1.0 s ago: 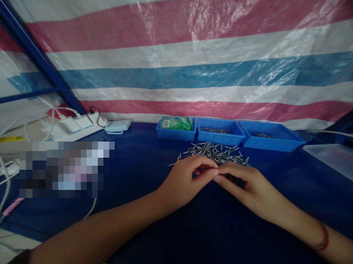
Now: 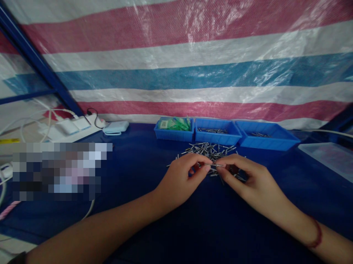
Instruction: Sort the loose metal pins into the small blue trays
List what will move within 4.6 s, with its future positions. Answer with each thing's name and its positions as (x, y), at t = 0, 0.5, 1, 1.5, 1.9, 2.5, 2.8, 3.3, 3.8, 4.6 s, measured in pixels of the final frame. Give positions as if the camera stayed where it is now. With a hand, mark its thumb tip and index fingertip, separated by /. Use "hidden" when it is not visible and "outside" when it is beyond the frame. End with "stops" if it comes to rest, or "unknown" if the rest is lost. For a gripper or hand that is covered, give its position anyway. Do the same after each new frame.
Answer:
silver metal pin: (217, 166) (226, 152) hidden hidden hidden hidden hidden hidden hidden hidden
silver metal pin: hidden hidden hidden hidden (209, 166) (215, 169) (216, 169) (215, 169) (215, 171) (265, 126)
left hand: (208, 168)/(212, 166) (211, 171)/(211, 158) (206, 178)/(204, 179) (199, 171)/(200, 171) (200, 168)/(207, 167) (214, 175)/(215, 172) (214, 177)/(214, 174) (215, 176)/(215, 178) (213, 177)/(212, 175) (212, 181)/(210, 177)
right hand: (219, 169)/(215, 168) (237, 158)/(234, 158) (258, 134)/(261, 131) (230, 157)/(229, 153) (218, 173)/(214, 169) (220, 172)/(218, 169) (220, 172)/(217, 170) (218, 172)/(215, 170) (218, 173)/(214, 172) (272, 126)/(270, 131)

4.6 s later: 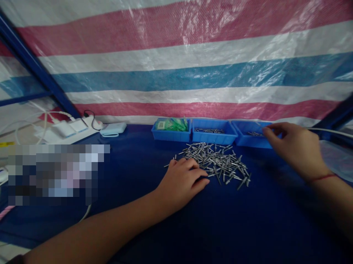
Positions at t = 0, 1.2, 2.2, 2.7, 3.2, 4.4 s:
silver metal pin: hidden (211, 163) (208, 168) (207, 167) (253, 129) hidden
silver metal pin: hidden (205, 203) (205, 203) (205, 203) (205, 203) (208, 171)
left hand: (208, 180)/(207, 177) (204, 167)/(205, 172) (209, 171)/(209, 170) (208, 170)/(206, 170) (206, 182)/(203, 183) (209, 175)/(210, 172)
right hand: (266, 125)/(265, 130) (217, 165)/(214, 165) (216, 168)/(213, 169) (214, 171)/(209, 171) (260, 128)/(259, 133) (211, 183)/(208, 183)

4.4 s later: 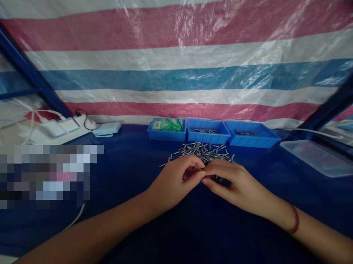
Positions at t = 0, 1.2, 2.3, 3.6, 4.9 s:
silver metal pin: (203, 169) (204, 167) (236, 129) hidden hidden
silver metal pin: hidden hidden hidden (179, 163) (206, 168)
left hand: (203, 173)/(204, 171) (202, 169)/(203, 168) (191, 158)/(194, 155) (179, 155)/(178, 158) (206, 172)/(205, 174)
right hand: (205, 181)/(202, 182) (206, 172)/(202, 174) (243, 133)/(241, 133) (211, 167)/(205, 163) (209, 170)/(205, 169)

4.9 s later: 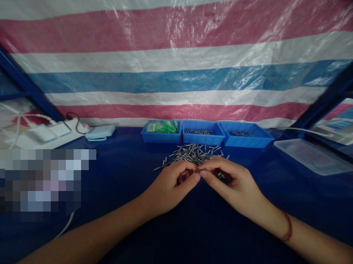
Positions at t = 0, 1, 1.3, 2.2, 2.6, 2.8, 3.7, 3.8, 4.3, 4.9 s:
silver metal pin: (199, 171) (218, 135) (246, 129) hidden hidden hidden hidden hidden hidden hidden
silver metal pin: hidden hidden hidden (195, 177) (198, 174) (197, 172) (199, 170) stops
left hand: (199, 176)/(199, 177) (190, 166)/(188, 161) (192, 176)/(195, 177) (192, 176)/(189, 177) (193, 172)/(195, 174) (195, 171)/(197, 171) (198, 174)/(200, 174) (199, 174)/(200, 172) (197, 172)/(198, 172) (195, 169)/(198, 169)
right hand: (202, 173)/(198, 172) (226, 142)/(223, 145) (248, 127)/(250, 132) (204, 171)/(200, 172) (201, 178)/(197, 180) (199, 180)/(196, 183) (198, 178)/(192, 175) (198, 178)/(192, 175) (197, 179)/(191, 178) (202, 173)/(201, 173)

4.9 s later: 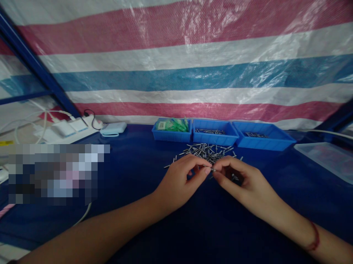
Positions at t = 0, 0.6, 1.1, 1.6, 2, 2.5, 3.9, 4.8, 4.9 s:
silver metal pin: (212, 169) (256, 125) hidden hidden hidden hidden hidden hidden hidden
silver metal pin: hidden hidden hidden hidden (209, 165) (213, 169) (210, 172) hidden hidden
left hand: (208, 169)/(211, 169) (208, 176)/(212, 165) (202, 179)/(199, 179) (196, 170)/(200, 168) (201, 166)/(208, 166) (206, 173)/(213, 173) (211, 177)/(208, 177) (185, 168)/(186, 164) (185, 171)/(184, 167)
right hand: (215, 173)/(214, 173) (262, 128)/(261, 131) (257, 132)/(257, 135) (227, 156)/(226, 156) (217, 169)/(213, 163) (216, 171)/(213, 169) (216, 173)/(211, 171) (257, 136)/(255, 130) (255, 138)/(251, 131)

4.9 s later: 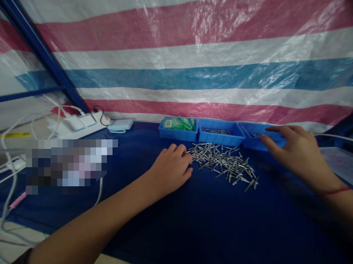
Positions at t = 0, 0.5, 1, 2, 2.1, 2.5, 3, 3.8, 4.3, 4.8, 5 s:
silver metal pin: hidden hidden (215, 170) (216, 167) (217, 166) (217, 168) (217, 167) (222, 162) hidden hidden hidden
left hand: (191, 168)/(190, 165) (192, 165)/(193, 171) (207, 171)/(206, 171) (218, 170)/(217, 167) (218, 169)/(218, 167) (215, 166)/(215, 166) (216, 166)/(218, 166) (214, 166)/(216, 161) (201, 164)/(205, 160) (201, 168)/(203, 169) (202, 170)/(202, 170)
right hand: (263, 138)/(259, 131) (228, 164)/(223, 154) (220, 177)/(214, 170) (218, 173)/(211, 174) (218, 173)/(212, 174) (218, 174)/(213, 175) (217, 172)/(214, 175) (231, 164)/(231, 169) (273, 130)/(272, 137) (221, 169)/(217, 169) (222, 167)/(220, 171)

